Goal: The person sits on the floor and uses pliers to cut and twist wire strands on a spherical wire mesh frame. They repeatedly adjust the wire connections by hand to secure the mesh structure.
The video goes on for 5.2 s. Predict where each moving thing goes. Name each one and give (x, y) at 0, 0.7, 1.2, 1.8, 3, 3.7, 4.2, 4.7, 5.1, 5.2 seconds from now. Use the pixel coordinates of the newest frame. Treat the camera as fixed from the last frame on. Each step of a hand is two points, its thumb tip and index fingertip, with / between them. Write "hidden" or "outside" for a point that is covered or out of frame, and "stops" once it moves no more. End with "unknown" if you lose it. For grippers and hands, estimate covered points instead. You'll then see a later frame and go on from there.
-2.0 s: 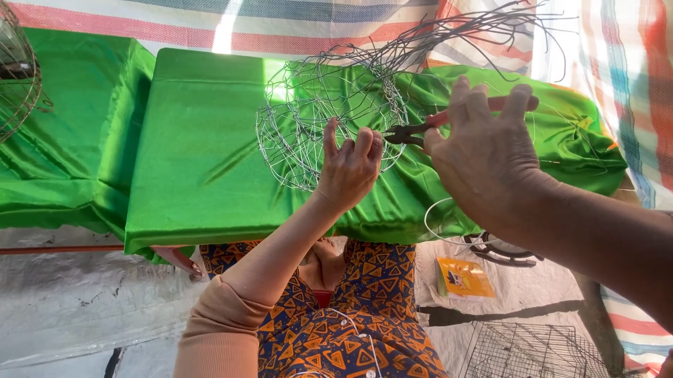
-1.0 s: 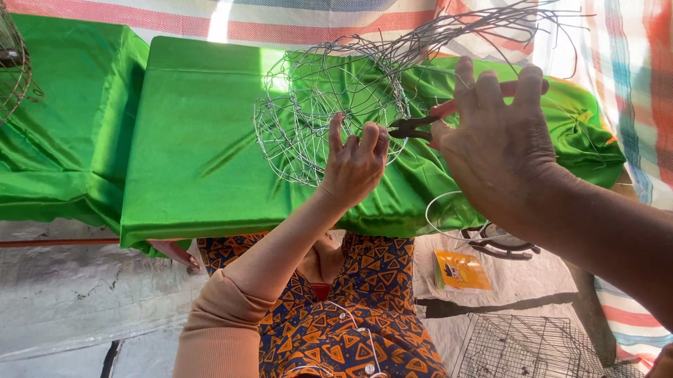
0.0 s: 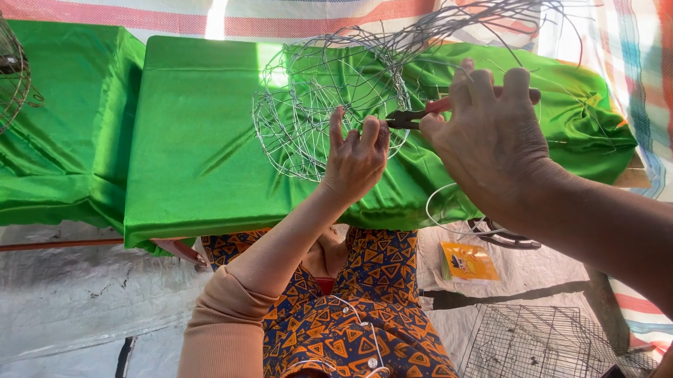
spherical silver wire mesh frame: (330, 109) (332, 110) (336, 111) (330, 111) (328, 106) (317, 105) (319, 104) (318, 102) stops
red-handled cutting pliers: (428, 116) (437, 117) (437, 121) (428, 126) (406, 145) (369, 144) (370, 145) (382, 155) (370, 150) (369, 150)
left hand: (382, 128)/(378, 125) (377, 131)/(375, 127) (390, 134)/(383, 131) (379, 123)/(371, 122) (362, 111)/(363, 109) (342, 107)/(343, 103) (341, 108)/(341, 101) (331, 101)/(332, 92) (343, 91)/(334, 82) (363, 93)/(352, 73)
right hand: (460, 120)/(456, 121) (467, 126)/(463, 130) (468, 135)/(464, 139) (456, 121)/(449, 115) (400, 167)/(437, 149) (352, 176)/(379, 163) (362, 175)/(387, 158) (377, 175)/(379, 159) (369, 169)/(368, 150) (363, 168)/(365, 147)

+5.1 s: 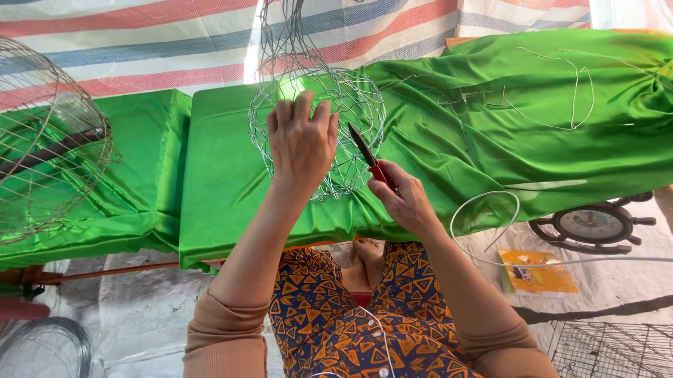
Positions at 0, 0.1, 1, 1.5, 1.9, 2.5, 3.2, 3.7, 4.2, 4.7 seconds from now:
red-handled cutting pliers: (373, 165) (371, 165) (366, 126) (361, 135) (392, 131) (393, 129) (416, 153) (393, 180) stops
left hand: (333, 115)/(324, 108) (353, 113)/(340, 97) (332, 86)/(318, 99) (335, 94)/(326, 101) (309, 108)/(305, 106) (309, 124)/(307, 109) (312, 125)/(306, 101) (305, 119)/(307, 112) (318, 119)/(309, 121) (325, 124)/(312, 123)
right hand: (372, 183)/(373, 165) (365, 183)/(368, 162) (357, 148)/(361, 118) (358, 154)/(365, 127) (383, 149)/(378, 133) (386, 138)/(379, 121) (414, 166)/(425, 161) (339, 75)/(326, 77) (318, 49)/(310, 54) (321, 63)/(307, 60)

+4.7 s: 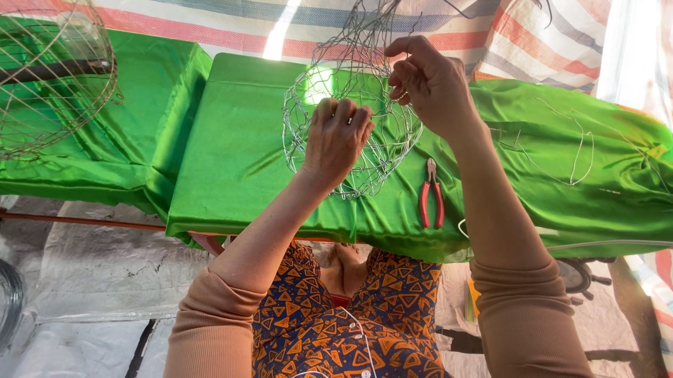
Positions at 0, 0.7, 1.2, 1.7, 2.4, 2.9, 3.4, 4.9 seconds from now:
spherical silver wire mesh frame: (353, 124) (352, 120) (352, 123) (355, 121) (352, 123) (354, 124) (356, 126) (368, 121)
left hand: (370, 123)/(361, 119) (374, 123)/(365, 124) (377, 122)/(368, 123) (375, 119)/(365, 121) (380, 127)/(372, 124) (376, 129)/(371, 108) (380, 126)/(373, 102) (368, 106)/(375, 84)
right hand: (402, 63)/(388, 57) (405, 94)/(407, 103) (407, 84)/(404, 87) (399, 78)/(406, 97) (390, 95)/(392, 105) (381, 97)/(379, 66) (380, 95)/(382, 83) (378, 135)/(396, 93)

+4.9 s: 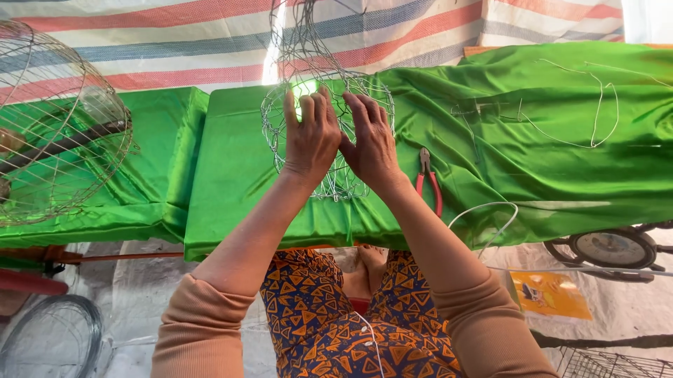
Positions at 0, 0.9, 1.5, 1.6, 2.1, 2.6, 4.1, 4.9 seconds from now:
spherical silver wire mesh frame: (327, 126) (328, 127) (326, 130) (326, 130) (325, 131) (322, 130) (316, 132) (349, 136)
left hand: (324, 112)/(323, 90) (332, 110)/(329, 98) (332, 115)/(330, 120) (325, 112)/(332, 109) (334, 121)/(334, 126) (320, 120)/(338, 98) (325, 127)/(312, 102) (330, 129)/(327, 127)
right hand: (344, 137)/(346, 94) (345, 135)/(347, 96) (349, 129)/(349, 95) (345, 126)/(348, 95) (344, 128)/(347, 95) (336, 141)/(343, 139) (346, 124)/(356, 125) (340, 101)/(342, 83)

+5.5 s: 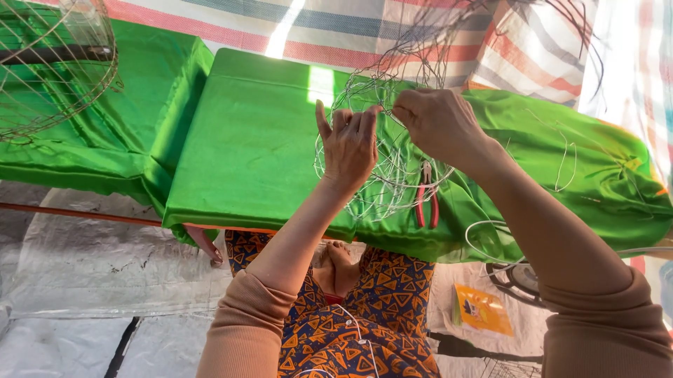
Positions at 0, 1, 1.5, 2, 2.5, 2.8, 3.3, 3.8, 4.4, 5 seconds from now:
spherical silver wire mesh frame: (387, 139) (338, 111) (333, 112) (333, 109) (338, 111) (339, 108) (344, 109) (353, 116) (334, 114) (350, 110)
left hand: (370, 122)/(377, 110) (338, 119)/(339, 120) (338, 118)/(338, 116) (340, 115)/(335, 108) (338, 112)/(335, 103) (338, 112)/(334, 100) (346, 100)/(340, 76) (360, 79)/(354, 69) (348, 83)/(348, 76) (349, 81)/(346, 70)
right hand: (394, 107)/(402, 117) (358, 123)/(374, 106) (350, 99)/(363, 99) (355, 98)/(363, 108) (353, 87)/(356, 86) (362, 92)/(368, 101) (385, 91)/(364, 78) (414, 46)/(389, 41) (377, 38)/(361, 34) (368, 123)/(389, 30)

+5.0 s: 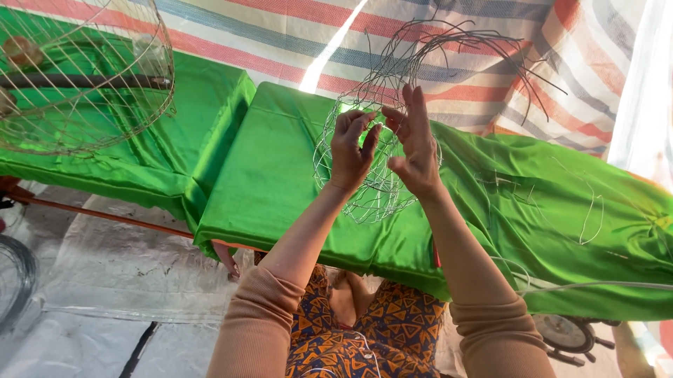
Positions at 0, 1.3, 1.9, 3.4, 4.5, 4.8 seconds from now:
spherical silver wire mesh frame: (376, 150) (386, 135) (382, 133) (360, 127) (368, 126) (376, 132)
left hand: (378, 125)/(376, 115) (379, 134)/(377, 128) (377, 135)/(379, 129) (382, 137)/(378, 144) (347, 136)/(334, 112) (357, 132)/(341, 124)
right hand: (393, 169)/(418, 89) (402, 108)/(392, 121) (392, 111)/(370, 120) (375, 97)/(379, 108) (392, 128)/(399, 118) (356, 133)/(394, 106)

